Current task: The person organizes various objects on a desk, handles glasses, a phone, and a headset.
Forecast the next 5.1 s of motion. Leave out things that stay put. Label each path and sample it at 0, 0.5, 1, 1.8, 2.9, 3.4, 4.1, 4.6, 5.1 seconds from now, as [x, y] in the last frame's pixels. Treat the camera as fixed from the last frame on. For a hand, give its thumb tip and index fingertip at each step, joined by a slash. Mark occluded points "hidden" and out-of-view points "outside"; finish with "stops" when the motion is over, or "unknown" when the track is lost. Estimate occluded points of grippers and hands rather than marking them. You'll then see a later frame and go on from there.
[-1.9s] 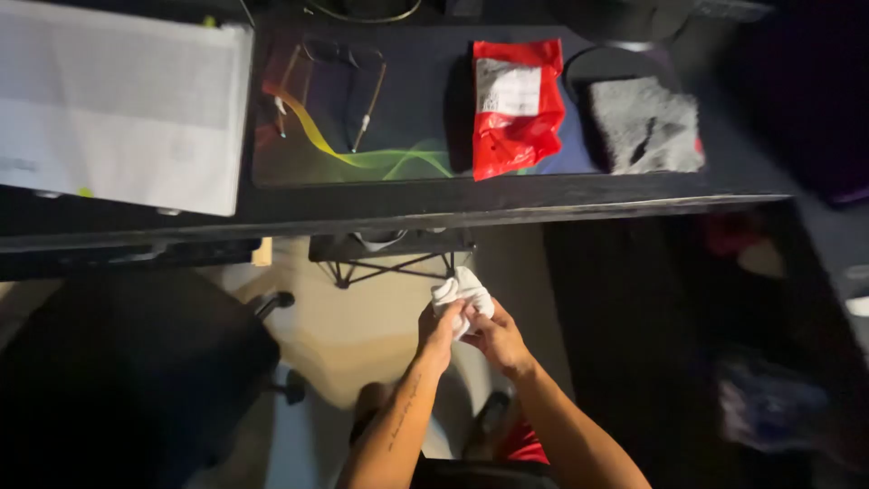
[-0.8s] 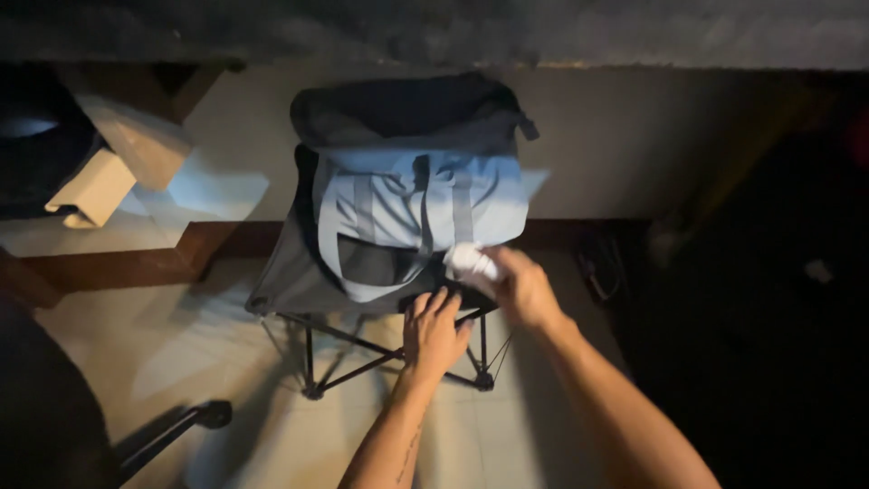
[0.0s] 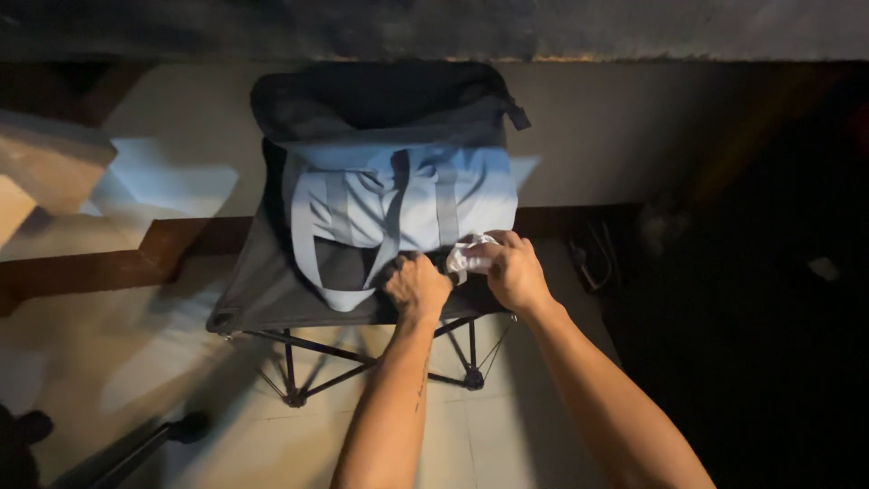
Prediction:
white bundled cloth: [470, 255] [438, 270] [436, 264] [452, 262] hidden hidden hidden hidden hidden
left hand: [456, 273]/[421, 260] [420, 253]/[414, 262] [421, 255]/[415, 264] [431, 272]/[425, 265] outside outside outside unknown
right hand: [490, 267]/[467, 251] [448, 272]/[444, 269] [442, 278]/[441, 262] [440, 285]/[445, 278] outside unknown

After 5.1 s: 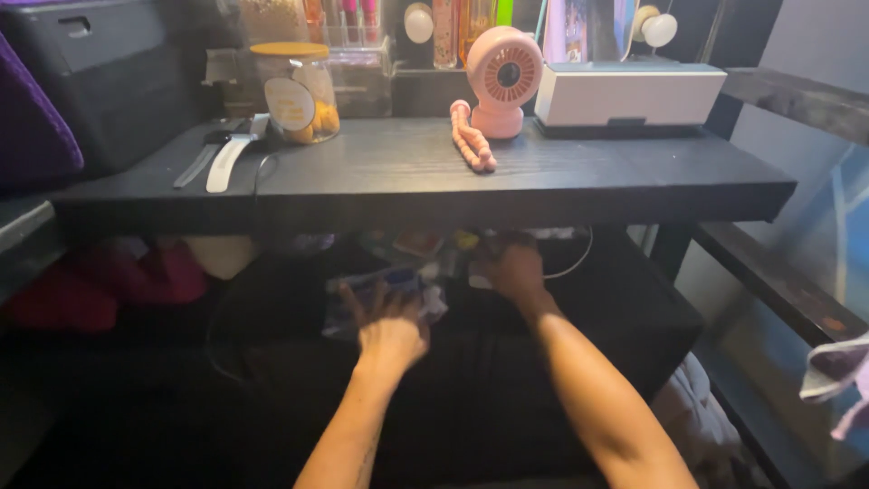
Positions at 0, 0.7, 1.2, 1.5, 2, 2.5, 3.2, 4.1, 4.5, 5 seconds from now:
clear bag of cotton balls: [383, 300] [378, 296] [370, 299] [364, 307] stops
white and blue cotton pack: [554, 234] [554, 234] [561, 238] [536, 289] [497, 405] outside outside [460, 420] [457, 440] [368, 320]
left hand: [418, 321]/[428, 293] [440, 345]/[438, 298] [441, 348]/[434, 295] [490, 303]/[478, 295] [480, 345]/[481, 336] [441, 434]/[453, 415] [446, 429]/[449, 387] [425, 385]/[432, 340] [416, 425]/[410, 405] [317, 283]/[317, 268]
right hand: [477, 258]/[490, 237] [474, 258]/[469, 237] [520, 244]/[517, 234] [535, 322]/[533, 303] [549, 406]/[569, 374] [550, 399]/[539, 383] [548, 406]/[542, 386] [523, 433]/[519, 371] [526, 419]/[525, 401] [431, 284]/[420, 297]

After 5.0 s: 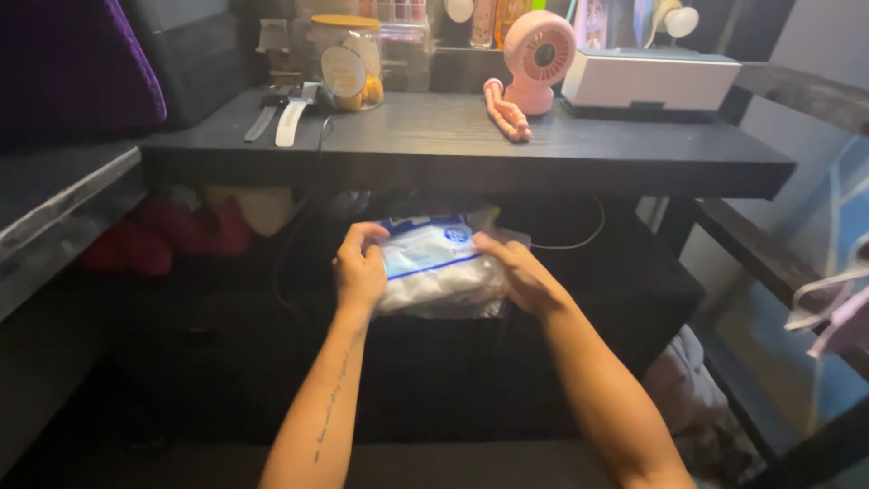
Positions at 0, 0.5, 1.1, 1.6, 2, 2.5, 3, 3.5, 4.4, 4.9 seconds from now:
clear bag of cotton balls: [455, 307] [427, 296] [538, 281] hidden hidden hidden hidden hidden hidden hidden
white and blue cotton pack: [432, 264] [417, 248] [538, 226] [568, 219] [565, 211] [566, 203] [567, 205] [600, 216] stops
teal wipes pack with red lid: [450, 215] [450, 215] [450, 215] [450, 215] [450, 215] [450, 215] [457, 206] [514, 211] [571, 227] [573, 224]
left hand: [376, 236]/[375, 224] [408, 254]/[376, 238] [516, 257]/[513, 214] [527, 235]/[530, 203] [540, 243]/[547, 228] [550, 234]/[534, 225] [481, 227]/[475, 212] [554, 248]/[536, 230] [575, 262]/[570, 233] [572, 251]/[557, 232]
right hand: [480, 240]/[464, 255] [441, 252]/[469, 231] [556, 255]/[558, 238] [570, 229]/[606, 191] [559, 237]/[555, 216] [542, 222]/[547, 203] [551, 223]/[549, 204] [541, 215]/[534, 208] [574, 249]/[573, 226] [577, 246]/[583, 224]

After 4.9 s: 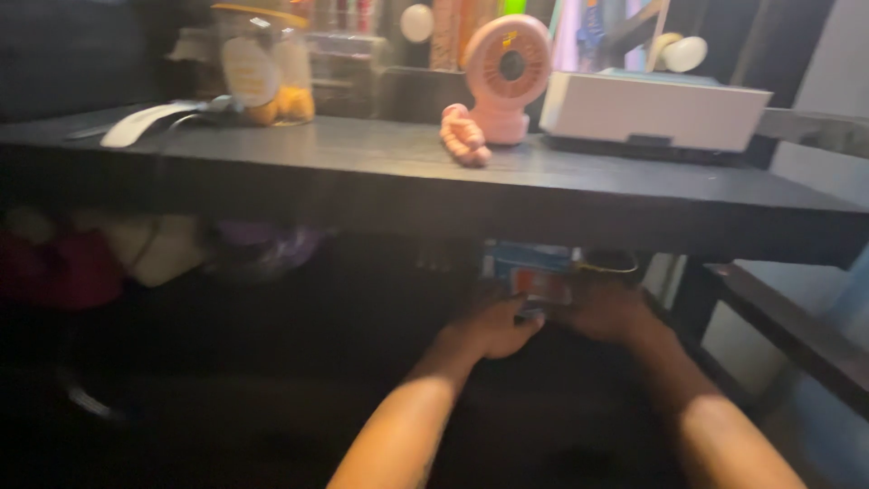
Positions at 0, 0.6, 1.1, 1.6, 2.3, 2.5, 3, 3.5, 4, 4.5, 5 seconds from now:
teal wipes pack with red lid: [536, 281] [542, 263] hidden hidden hidden hidden hidden hidden hidden hidden hidden
left hand: [538, 320]/[521, 294] [315, 309]/[308, 296] [217, 268]/[221, 272] outside unknown
right hand: [546, 313]/[556, 285] [364, 317]/[370, 292] [347, 348]/[348, 348] [167, 197]/[171, 229] unknown

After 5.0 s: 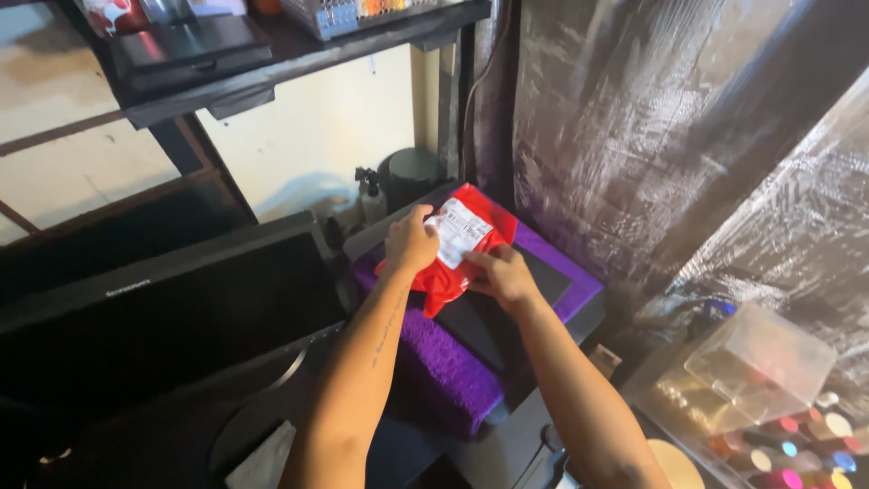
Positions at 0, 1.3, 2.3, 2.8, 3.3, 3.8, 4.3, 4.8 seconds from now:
red plastic parcel: [459, 244] [418, 249] [418, 249] [418, 249] [418, 249] hidden hidden hidden
left hand: [431, 227]/[428, 210] outside outside outside outside outside outside unknown
right hand: [473, 253]/[477, 254] outside outside outside outside outside outside outside

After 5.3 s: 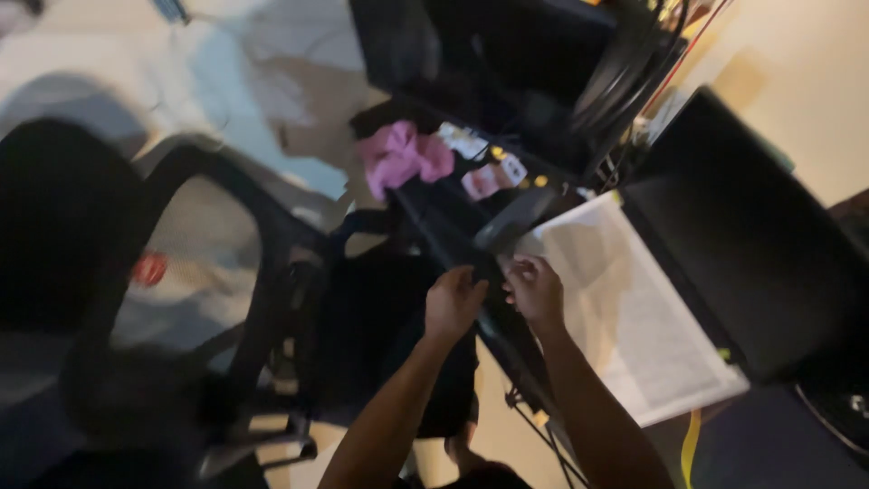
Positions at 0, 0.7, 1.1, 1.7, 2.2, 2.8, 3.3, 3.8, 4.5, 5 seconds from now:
gray glasses case: [513, 220] [524, 221] [525, 265] [615, 443] outside outside outside outside outside outside
left hand: [483, 282]/[469, 271] [491, 239]/[497, 253] [503, 313]/[503, 328] [600, 471]/[594, 441] outside outside outside outside outside outside
right hand: [508, 268]/[515, 258] [526, 249]/[538, 232] [528, 282]/[534, 269] outside/[641, 448] outside outside outside outside outside outside

